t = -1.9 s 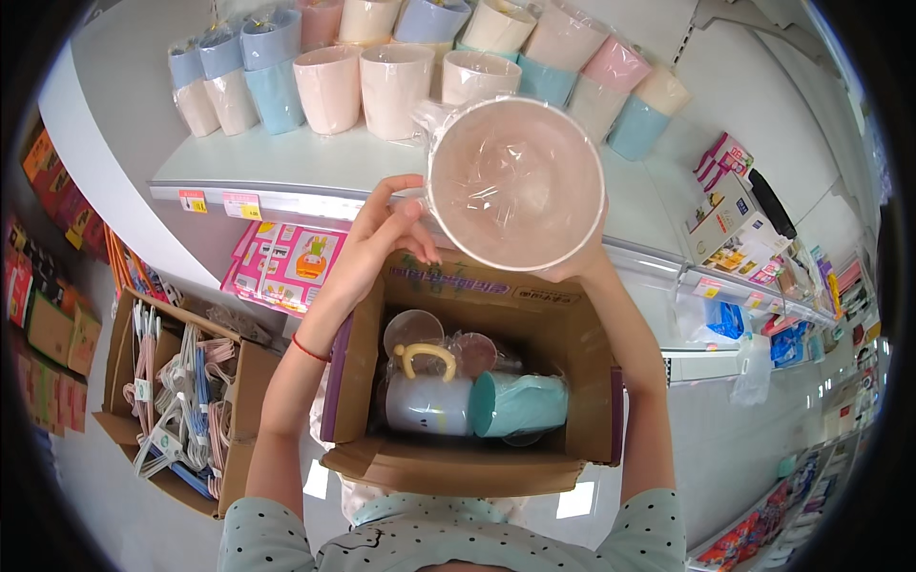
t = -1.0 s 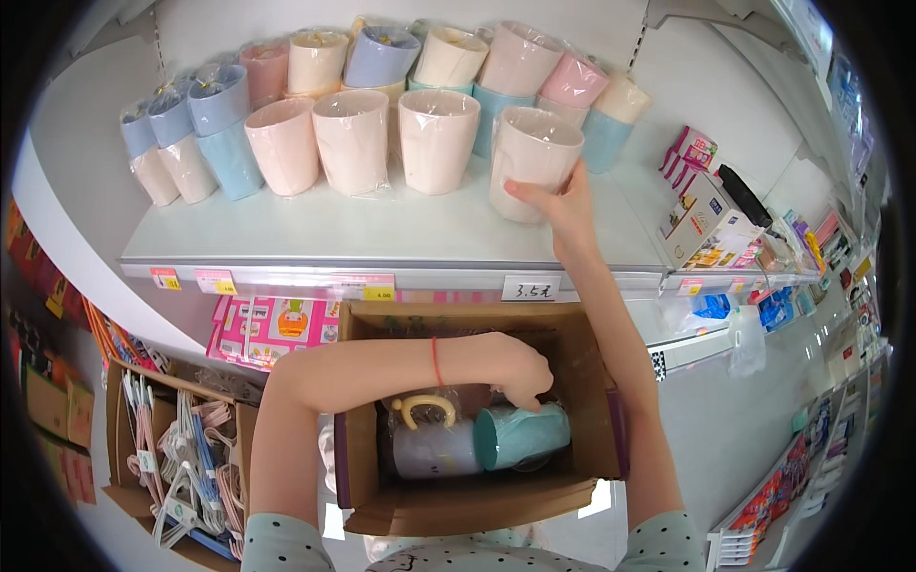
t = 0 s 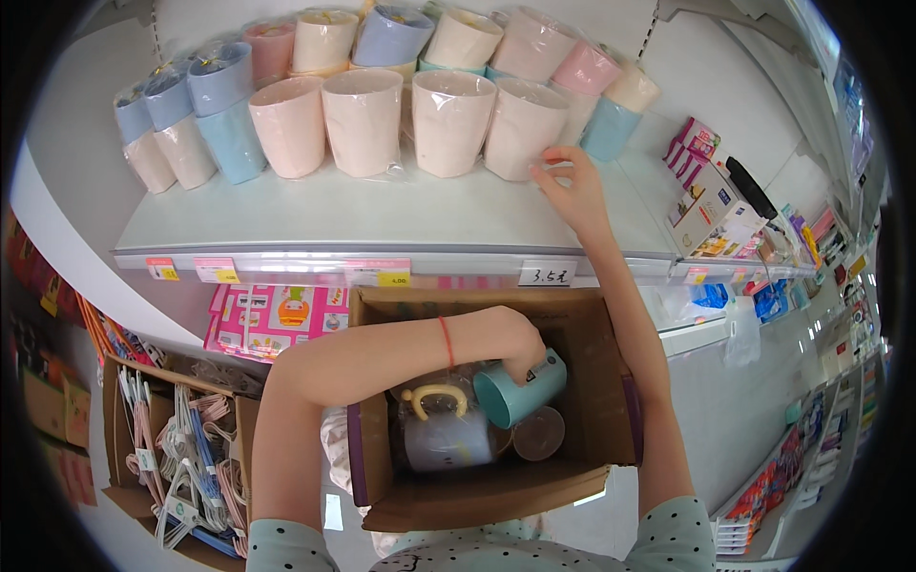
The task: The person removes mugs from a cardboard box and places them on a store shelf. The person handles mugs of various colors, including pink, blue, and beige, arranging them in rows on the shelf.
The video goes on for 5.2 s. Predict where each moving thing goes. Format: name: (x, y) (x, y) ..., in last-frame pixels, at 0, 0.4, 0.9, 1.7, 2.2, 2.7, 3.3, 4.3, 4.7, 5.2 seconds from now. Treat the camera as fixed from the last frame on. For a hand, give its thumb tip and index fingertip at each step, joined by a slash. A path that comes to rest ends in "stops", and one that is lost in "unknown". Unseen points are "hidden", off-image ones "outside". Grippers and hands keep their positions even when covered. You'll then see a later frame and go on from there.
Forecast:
teal mug: (520, 388) (517, 386) (507, 383) (555, 388) (584, 349) (598, 183) (567, 131) (629, 152) (586, 141) (587, 142)
left hand: (519, 389)/(508, 365) (497, 396)/(478, 363) (460, 390)/(523, 350) (549, 347)/(553, 346) (576, 281)/(591, 277) (520, 144)/(545, 160) (526, 123)/(515, 104) (552, 211)/(549, 168) (551, 222)/(550, 184) (587, 255)/(603, 238)
right hand: (531, 172)/(547, 155) (526, 166)/(536, 155) (510, 160)/(509, 158) (575, 159)/(572, 152) (603, 165)/(578, 166) (652, 176)/(607, 154) (617, 152)/(591, 131) (594, 161)/(630, 156) (572, 165)/(587, 162) (581, 161)/(615, 152)

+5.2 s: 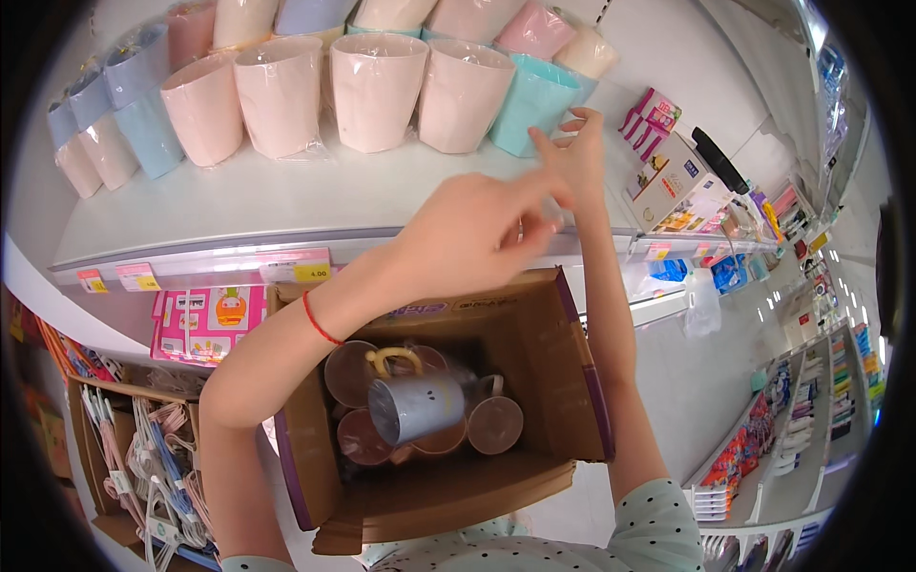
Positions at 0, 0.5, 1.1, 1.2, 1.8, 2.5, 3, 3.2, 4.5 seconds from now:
beige mug: (349, 372) (349, 372) (349, 372) (349, 372) (349, 372) (349, 372) (349, 372) (359, 375) (429, 420)
blue mug with yellow handle: (417, 406) (417, 406) (417, 406) (420, 408) (443, 422) (484, 429) stops
left hand: (537, 234)/(556, 214) (445, 392)/(444, 359) (427, 385)/(409, 355) (434, 378)/(416, 355) (433, 353)/(424, 347) (434, 362)/(429, 352) (422, 355)/(417, 351) (424, 353)/(420, 349) (527, 284)/(533, 278)
right hand: (531, 129)/(568, 119) (534, 141)/(573, 122) (383, 345)/(373, 342) (377, 422)/(363, 409) (427, 450)/(413, 411) (473, 452)/(456, 432) (396, 422)/(399, 414) (421, 406)/(422, 405) (446, 326)/(390, 320)

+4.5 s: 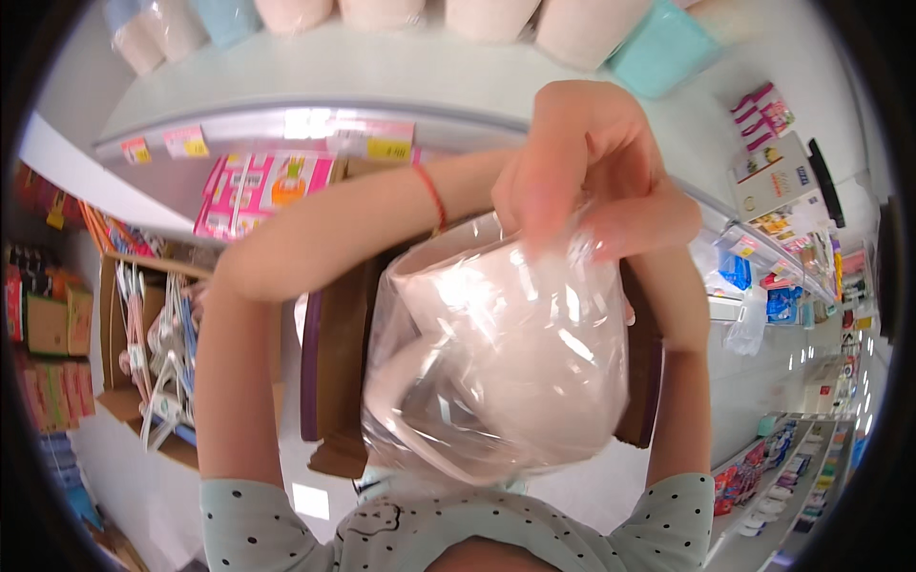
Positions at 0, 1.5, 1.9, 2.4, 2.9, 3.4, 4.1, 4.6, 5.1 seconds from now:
beige mug: (508, 350) (695, 32) (676, 55) (676, 42) (696, 56) (782, 103) (712, 99) (707, 89) (704, 92)
left hand: (624, 225)/(630, 222) (707, 115)/outside (694, 136)/outside (678, 126)/outside (685, 111)/outside (647, 122)/(660, 64) (641, 121)/(641, 71) (636, 121)/(631, 74) (639, 137)/(641, 98)
right hand: (554, 234)/(488, 207) (803, 95)/(792, 68) (776, 71)/(702, 12) unknown

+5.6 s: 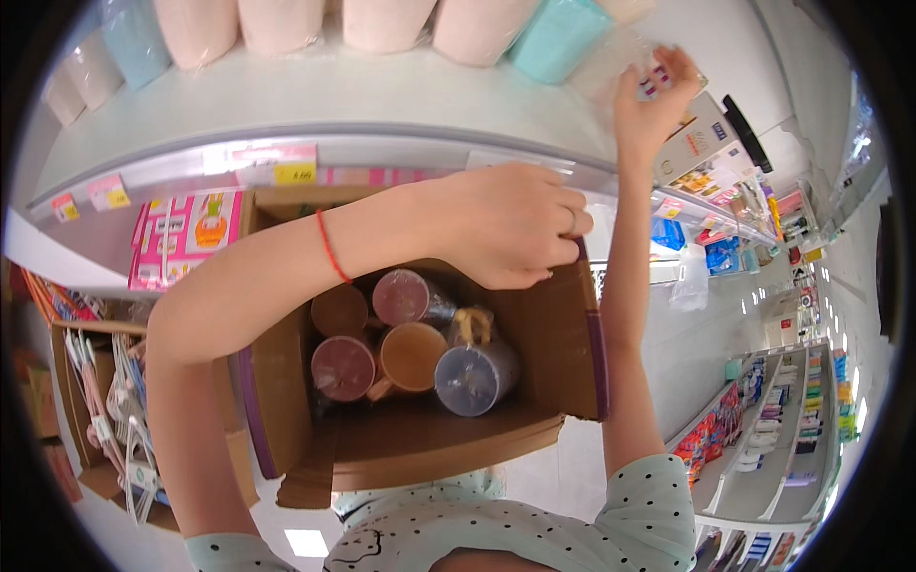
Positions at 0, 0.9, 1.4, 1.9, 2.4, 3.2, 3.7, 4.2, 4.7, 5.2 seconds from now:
blue mug with yellow handle: (474, 376) (475, 375) (487, 379) (449, 316) (463, 285) (476, 275) (492, 270) (536, 311) (592, 287) outside
left hand: (543, 274)/(539, 251) (449, 322)/(473, 317) (473, 306)/(465, 303) (494, 241)/(519, 266) (540, 213)/(577, 195) (521, 233)/(546, 196) (564, 166)/(566, 160) (543, 234)/(589, 229) (558, 174)/(553, 168) (505, 3)/(490, 14)
right hand: (631, 65)/(676, 50) (497, 251)/(491, 240) (519, 221)/(506, 209) (549, 227)/(521, 197) (551, 232)/(539, 243) (605, 200)/(569, 210) (592, 228)/(566, 238) (603, 227)/(564, 224) (721, 246)/(648, 159) (752, 4)/outside

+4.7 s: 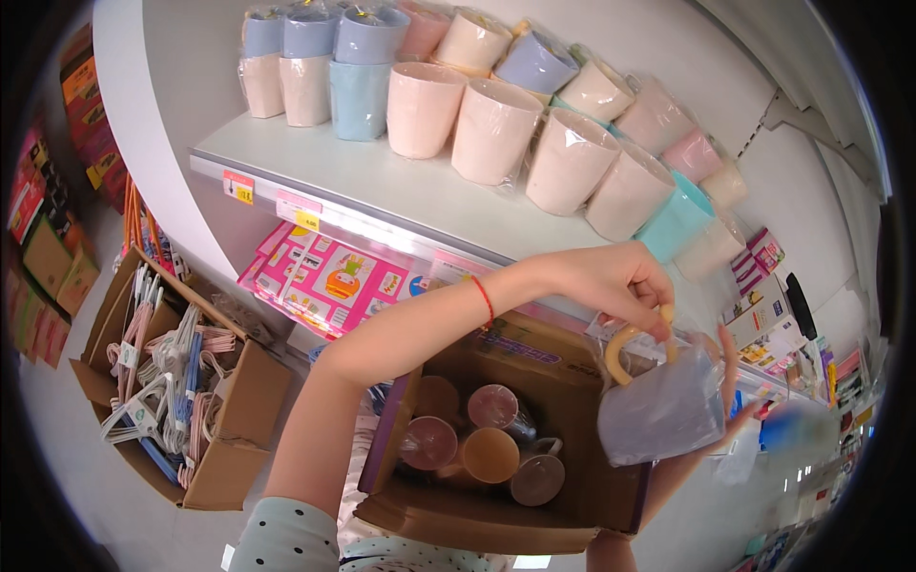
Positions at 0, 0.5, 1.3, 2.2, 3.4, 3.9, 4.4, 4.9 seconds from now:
blue mug with yellow handle: (661, 408) (754, 180) (449, 36) (440, 52) hidden hidden hidden hidden
light orange mug: (490, 455) (490, 455) (490, 455) (490, 455) (490, 455) (494, 452) (503, 452) (539, 439)
left hand: (656, 336)/(652, 332) (649, 209)/(637, 211) (644, 289)/(661, 268) (648, 294)/(638, 274) (643, 273)/(641, 266) (646, 280)/(641, 274) (648, 282)/(642, 277) (643, 275)/(639, 271)
right hand: (753, 396)/(717, 332) (805, 202)/(783, 169) (425, 20)/(503, 1) (416, 60)/(467, 30) (472, 418)/(477, 400) (484, 438)/(468, 426) (487, 440)/(481, 419) (543, 426)/(548, 417)

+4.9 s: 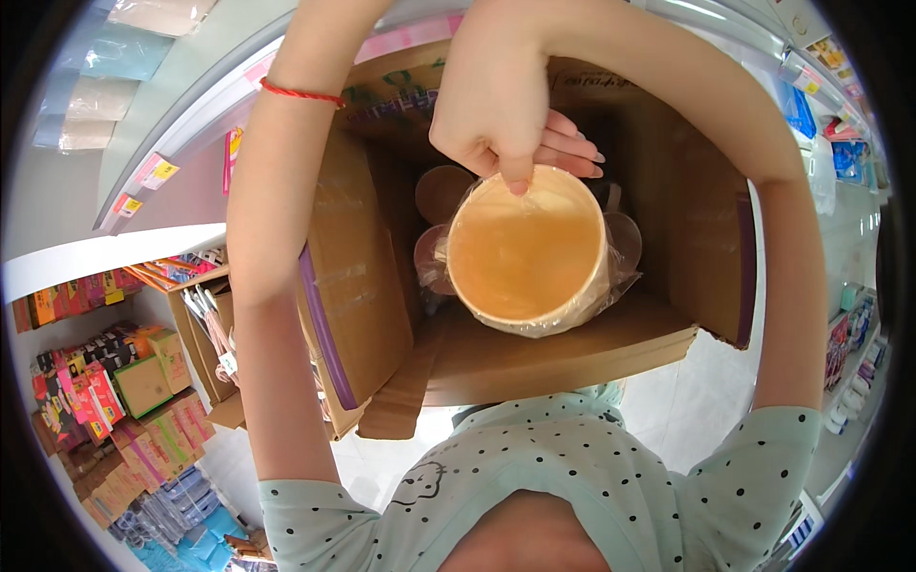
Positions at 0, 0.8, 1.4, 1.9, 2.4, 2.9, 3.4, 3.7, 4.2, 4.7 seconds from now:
light orange mug: (527, 249) (518, 289) (527, 257) stops
pink mug with blue handle: (524, 181) (524, 181) (524, 181) (522, 192) (494, 207) (477, 226) (461, 253) (426, 251) (170, 234) hidden
right hand: (553, 199)/(564, 175) (497, 248)/(517, 223) (516, 207)/(501, 189) (558, 223)/(530, 198) (501, 230)/(506, 151) (433, 263)/(462, 176) (536, 259)/(410, 218) (493, 268)/(399, 220) unknown

